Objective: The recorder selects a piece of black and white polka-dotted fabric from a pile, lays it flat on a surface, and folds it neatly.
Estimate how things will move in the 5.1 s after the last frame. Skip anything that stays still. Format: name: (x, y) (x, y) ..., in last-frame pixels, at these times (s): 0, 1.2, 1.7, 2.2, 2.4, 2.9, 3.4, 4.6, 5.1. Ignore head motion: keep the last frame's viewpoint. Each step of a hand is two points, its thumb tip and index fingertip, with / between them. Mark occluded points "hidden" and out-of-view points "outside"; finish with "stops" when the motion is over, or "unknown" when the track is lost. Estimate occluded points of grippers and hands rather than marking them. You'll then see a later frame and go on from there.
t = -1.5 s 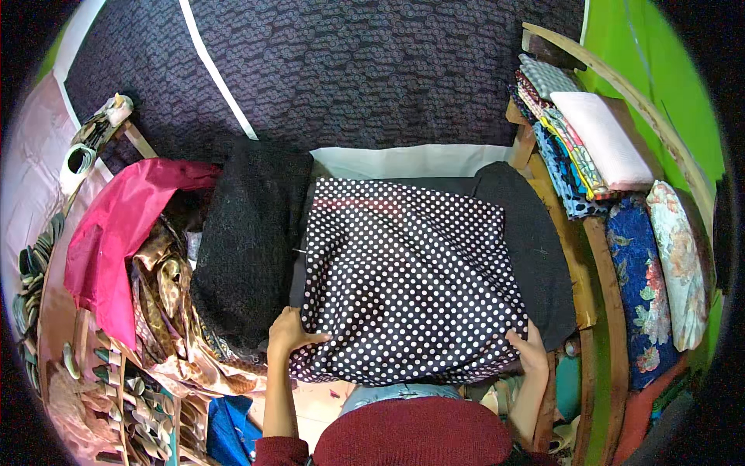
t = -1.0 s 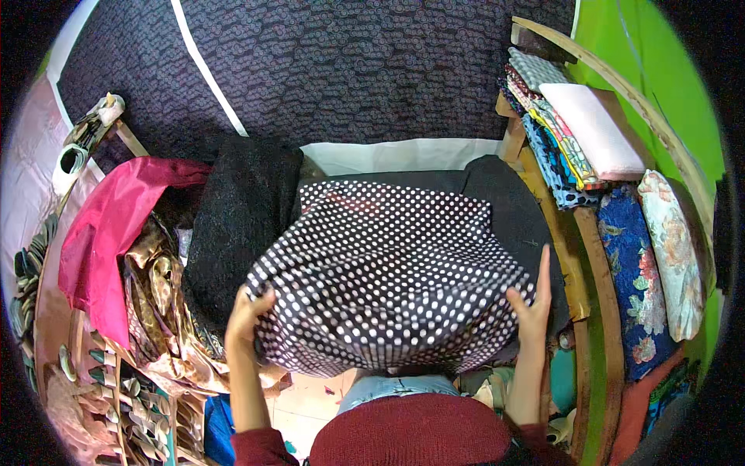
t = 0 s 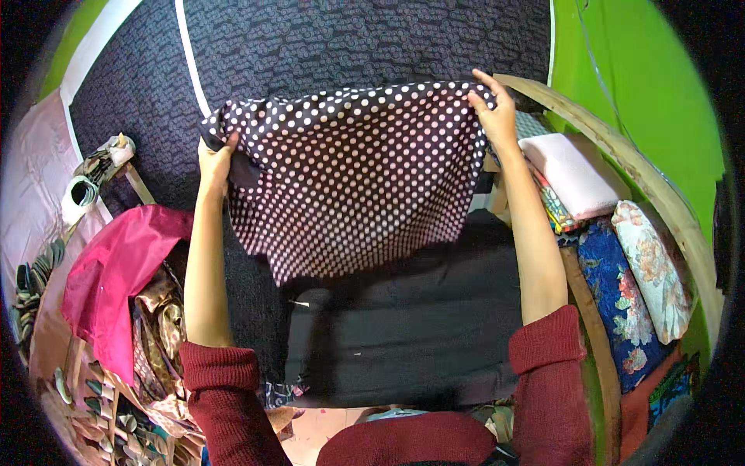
black and white polka-dot fabric: (355, 175) (405, 350) (408, 348) (402, 350) (401, 349) (403, 350) (404, 350) (412, 344) (410, 357)
left hand: (237, 137)/(224, 124) (315, 439)/(309, 428) (308, 420)/(296, 410) (311, 402)/(290, 395) (312, 404)/(294, 396) (295, 428)/(294, 426) (337, 358)/(325, 344) (433, 354)/(431, 328) (432, 324)/(437, 310)
right hand: (469, 98)/(474, 75) (517, 386)/(531, 352) (489, 302)/(502, 288) (445, 336)/(437, 319) (465, 303)/(469, 291) (496, 285)/(500, 286) (397, 339)/(395, 318) (502, 340)/(516, 329) (473, 339)/(472, 323)

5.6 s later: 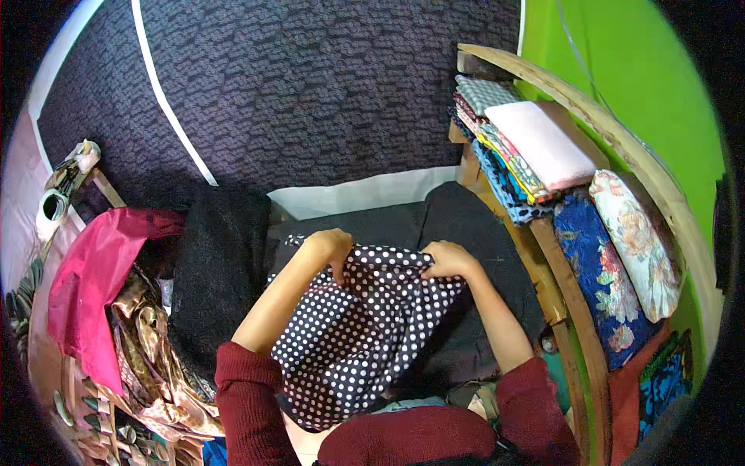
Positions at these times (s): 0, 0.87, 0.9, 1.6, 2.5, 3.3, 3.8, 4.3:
black and white polka-dot fabric: (359, 326) (336, 137) (334, 141) (336, 214) (356, 319) (351, 307) (356, 316) (350, 301)
left hand: (337, 277)/(340, 258) (306, 125)/(313, 103) (305, 131)/(313, 111) (292, 233)/(291, 227) (268, 416)/(284, 400) (254, 363)/(263, 370) (268, 358)/(275, 367) (250, 310)/(258, 318)
right hand: (426, 278)/(424, 265) (390, 107)/(378, 92) (389, 116)/(376, 101) (410, 199)/(396, 195) (496, 352)/(473, 350) (452, 345)/(454, 332) (448, 339)/(451, 343) (444, 294)/(448, 290)

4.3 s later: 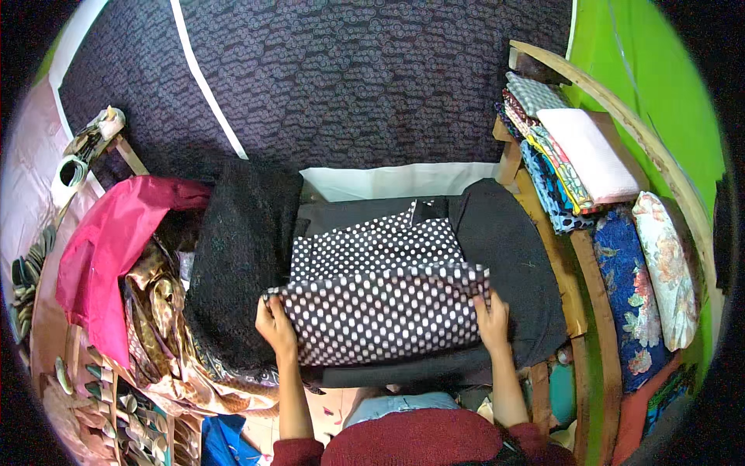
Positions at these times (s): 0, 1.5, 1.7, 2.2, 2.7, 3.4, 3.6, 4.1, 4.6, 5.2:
black and white polka-dot fabric: (380, 294) (379, 258) (383, 258) (380, 259) (376, 252) (395, 288) (386, 317) (400, 330) stops
left hand: (272, 294)/(279, 303) (311, 261)/(293, 266) (317, 255)/(304, 267) (310, 251)/(312, 264) (310, 242)/(310, 237) (315, 314)/(312, 287) (323, 345)/(334, 330) (297, 372)/(308, 366) (378, 364)/(390, 336) (344, 368)/(370, 355)
right hand: (474, 295)/(478, 291) (429, 207)/(442, 209) (434, 200)/(442, 216) (445, 213)/(444, 224) (437, 218)/(432, 223) (484, 262)/(480, 268) (472, 309)/(476, 311) (508, 349)/(502, 343) (482, 336)/(486, 319) (500, 337)/(498, 330)

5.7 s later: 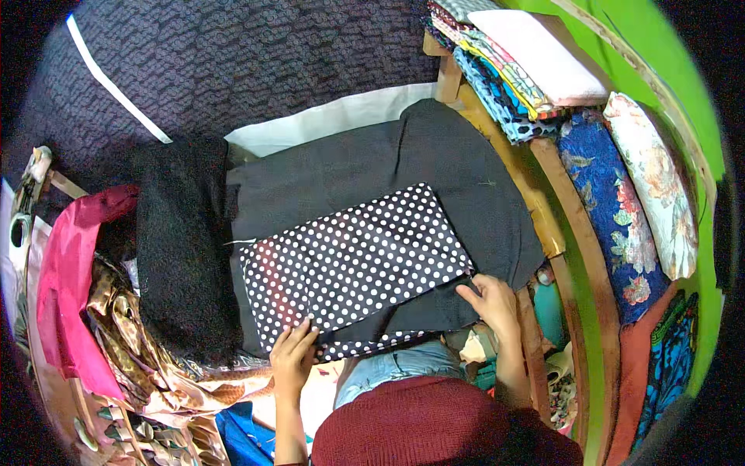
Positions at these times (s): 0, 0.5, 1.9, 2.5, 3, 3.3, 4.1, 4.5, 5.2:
left hand: (310, 347)/(313, 332) (289, 352)/(290, 334) (394, 324)/(392, 321) (405, 344)/(403, 321) (443, 350)/(451, 301) (430, 338)/(428, 299) (410, 292)/(420, 282) (417, 322)/(425, 298) (426, 334)/(434, 305)
right hand: (468, 288)/(481, 292) (475, 288)/(485, 284) (481, 272)/(493, 285) (490, 304)/(473, 299) (485, 299)/(471, 293) (475, 307)/(464, 288) (427, 329)/(428, 307) (444, 317)/(445, 298) (465, 279)/(470, 259)

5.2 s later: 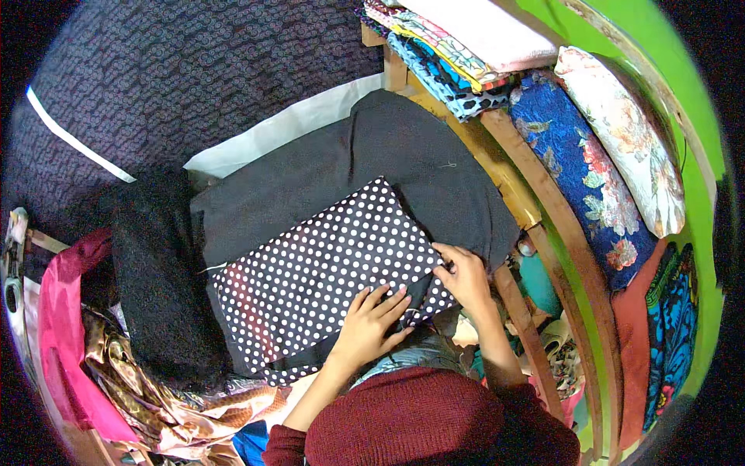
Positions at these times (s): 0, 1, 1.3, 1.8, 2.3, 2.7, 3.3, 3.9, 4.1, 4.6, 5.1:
left hand: (407, 329)/(409, 300) (340, 364)/(332, 342) (326, 363)/(314, 343) (323, 355)/(302, 324) (292, 339)/(286, 338) (288, 354)/(297, 335) (289, 362)/(288, 338) (284, 370)/(290, 347) (311, 358)/(301, 343) (416, 304)/(420, 274) (419, 314)/(415, 277)
right hand: (438, 267)/(439, 246) (417, 324)/(407, 311) (415, 308)/(412, 300) (402, 297)/(404, 291) (404, 281)/(410, 271) (407, 290)/(391, 282) (427, 291)/(414, 268) (428, 294)/(420, 274) (455, 258)/(453, 246) (431, 252)/(432, 260) (430, 257)/(438, 247)

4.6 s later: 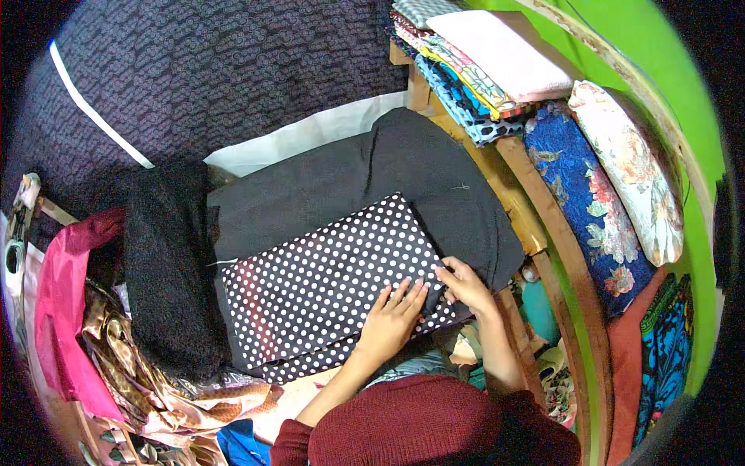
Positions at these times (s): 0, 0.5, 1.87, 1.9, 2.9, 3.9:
black and white polka-dot fabric: (334, 291) (334, 290) (278, 303) (278, 303) (288, 309) (282, 314)
left hand: (419, 316)/(425, 287) (421, 328)/(420, 290) (320, 392)/(312, 355) (318, 388)/(308, 356) (278, 349)/(265, 346) (257, 359)/(246, 345)
right hand: (437, 268)/(438, 276) (436, 272)/(444, 264) (262, 333)/(280, 272) (259, 334)/(278, 273) (232, 276)/(232, 267) (221, 225)/(226, 231)

